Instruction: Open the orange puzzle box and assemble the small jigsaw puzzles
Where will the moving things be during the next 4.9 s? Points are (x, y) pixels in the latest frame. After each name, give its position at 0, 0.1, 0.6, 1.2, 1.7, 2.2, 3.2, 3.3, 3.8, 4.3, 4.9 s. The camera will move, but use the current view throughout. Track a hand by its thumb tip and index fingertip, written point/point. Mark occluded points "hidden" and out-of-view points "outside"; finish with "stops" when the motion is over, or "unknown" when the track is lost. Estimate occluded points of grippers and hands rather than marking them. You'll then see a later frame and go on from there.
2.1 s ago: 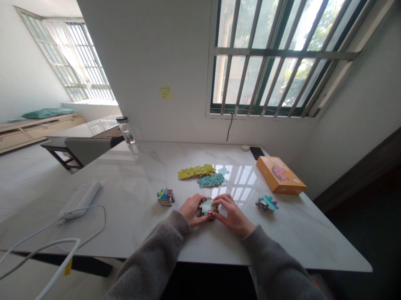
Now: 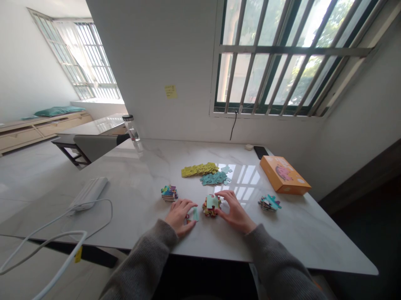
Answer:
mint green puzzle piece: (194, 214) (193, 215) (193, 213) (192, 217) (190, 222) (184, 221) hidden hidden hidden hidden hidden
mint green puzzle piece with yellow tab: (212, 202) (213, 201) (213, 199) (191, 222) (193, 212) (189, 219) (190, 219) (190, 215) (184, 205) (169, 190) (168, 190)
left hand: (193, 220)/(198, 207) (191, 221)/(197, 208) (188, 220)/(191, 208) (188, 219)/(189, 211) (189, 213)/(183, 216) (189, 225)/(192, 215) (185, 218)/(188, 216) (186, 222)/(188, 211) (175, 212)/(180, 213) (163, 194)/(167, 194) (173, 194)/(171, 181)
right hand: (217, 209)/(214, 196) (217, 208)/(215, 195) (218, 206)/(216, 193) (199, 228)/(191, 223) (193, 221)/(193, 213) (192, 229)/(193, 222) (197, 217)/(194, 220) (199, 212)/(196, 214) (199, 208)/(196, 207) (218, 203)/(214, 201) (227, 199)/(225, 194)

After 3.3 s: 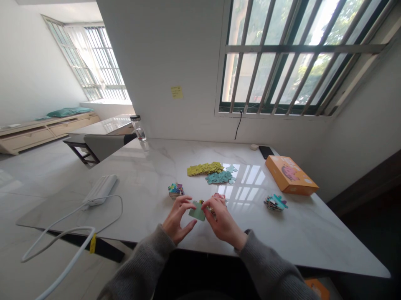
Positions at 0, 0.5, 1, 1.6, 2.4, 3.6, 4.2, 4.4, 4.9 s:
mint green puzzle piece with yellow tab: (197, 212) (191, 203) (176, 188) (175, 188) hidden (175, 187) stops
pink and red puzzle piece: (219, 197) (219, 197) (219, 197) (219, 197) (218, 198) (198, 213) stops
pink patterned puzzle piece: hidden hidden hidden hidden hidden (219, 199) (242, 203) (241, 202) (245, 201)
left hand: (194, 218)/(195, 208) (183, 209)/(187, 210) (170, 192)/(174, 192) (180, 192)/(178, 179) (193, 195)/(196, 188) (193, 221)/(199, 214) (198, 216)/(202, 214) stops
right hand: (206, 210)/(203, 211) (206, 206)/(203, 204) (225, 201)/(221, 199) (233, 197)/(231, 193) (222, 206)/(219, 201) (223, 205)/(222, 199) (241, 205)/(245, 204) (237, 206)/(237, 201) (222, 206)/(219, 203)

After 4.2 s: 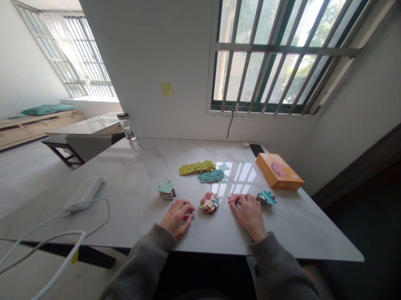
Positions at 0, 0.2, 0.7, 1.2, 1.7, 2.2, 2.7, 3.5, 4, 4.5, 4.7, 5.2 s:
pale pink puzzle piece: (209, 198) (209, 198) (205, 197) (208, 197) (208, 202) (188, 194) hidden hidden hidden hidden hidden hidden
pink and teal puzzle piece: hidden hidden hidden hidden hidden (211, 199) (211, 199) (228, 198) (234, 200) (226, 222) (218, 231) (221, 255)
left hand: (190, 215)/(194, 213) (190, 215)/(194, 213) (191, 214)/(196, 212) (203, 204)/(205, 197) (205, 210)/(207, 203) (186, 194)/(191, 192) (206, 208)/(206, 198) (207, 209)/(207, 204) stops
right hand: (233, 202)/(236, 201) (229, 203)/(229, 199) (214, 205)/(211, 202) (215, 206)/(213, 205) (213, 212)/(212, 207) (240, 202)/(241, 199) (237, 204)/(236, 200) (227, 200)/(228, 195) (232, 201)/(234, 191) (227, 228)/(223, 212) (220, 241)/(215, 222) (220, 252)/(210, 238)

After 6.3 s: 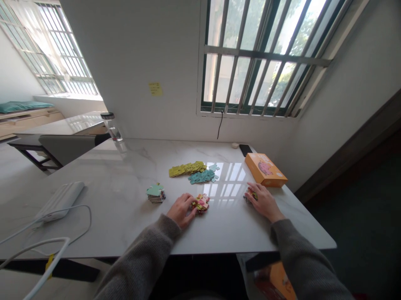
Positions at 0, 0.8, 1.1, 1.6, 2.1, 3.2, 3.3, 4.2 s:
pink and yellow puzzle piece: (201, 202) (200, 203) (201, 205) (216, 195) (220, 194) hidden hidden hidden
yellow-green puzzle piece: hidden hidden hidden (200, 210) (199, 209) (219, 194) stops
right hand: (248, 192)/(248, 183) (206, 208)/(204, 201) (206, 211)/(203, 201) (218, 199)/(217, 193) (206, 215)/(202, 208) (222, 195)/(220, 191) (224, 196)/(222, 193) (205, 204)/(204, 198)

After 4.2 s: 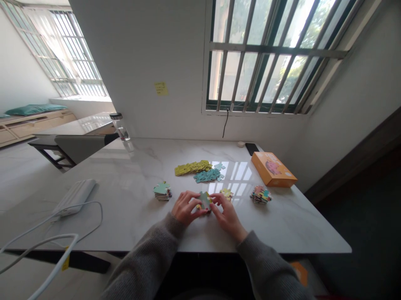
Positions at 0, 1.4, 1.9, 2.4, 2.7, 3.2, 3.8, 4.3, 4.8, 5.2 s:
pale teal puzzle piece: (204, 200) (185, 214) (193, 214) (193, 214) (193, 214) hidden hidden hidden hidden hidden
multicolored puzzle piece: hidden (206, 201) (206, 201) (204, 206) (205, 204) (224, 196) stops
mint green and yellow puzzle piece: hidden hidden hidden hidden hidden (205, 204) (205, 204) (205, 201) (205, 211) (188, 208)
left hand: (206, 210)/(201, 205) (182, 219)/(183, 213) (199, 214)/(201, 204) (197, 213)/(201, 205) (198, 212)/(202, 201) (197, 206)/(201, 204) (198, 211)/(202, 207) (204, 211)/(200, 206) (204, 216)/(208, 209) (185, 211)/(185, 207)
right hand: (211, 203)/(210, 197) (218, 202)/(215, 192) (214, 207)/(208, 200) (210, 211)/(206, 203) (212, 209)/(207, 202) (232, 198)/(227, 195) (217, 209)/(211, 205) (211, 205)/(208, 201) (211, 205)/(208, 205) (216, 202)/(212, 196)

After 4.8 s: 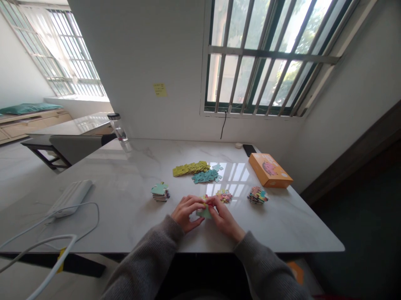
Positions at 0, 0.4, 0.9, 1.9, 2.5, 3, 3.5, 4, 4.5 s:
mint green and yellow puzzle piece: (204, 212) (186, 209) (184, 213) hidden hidden hidden hidden hidden hidden
red and yellow puzzle piece: hidden (203, 204) (203, 204) (203, 207) (207, 205) (208, 201) (220, 194) (221, 196) (224, 198)
left hand: (203, 216)/(206, 209) (184, 212)/(184, 207) (182, 219)/(181, 214) (197, 211)/(202, 206) (202, 213)/(204, 203) (204, 211)/(203, 202) (198, 208)/(201, 201) (200, 212)/(201, 200) (200, 213)/(201, 204)
right hand: (209, 206)/(206, 205) (214, 202)/(211, 197) (216, 204)/(210, 200) (208, 212)/(203, 204) (212, 204)/(208, 196) (211, 206)/(209, 195) (227, 199)/(224, 196) (222, 202)/(220, 189) (224, 201)/(221, 195)

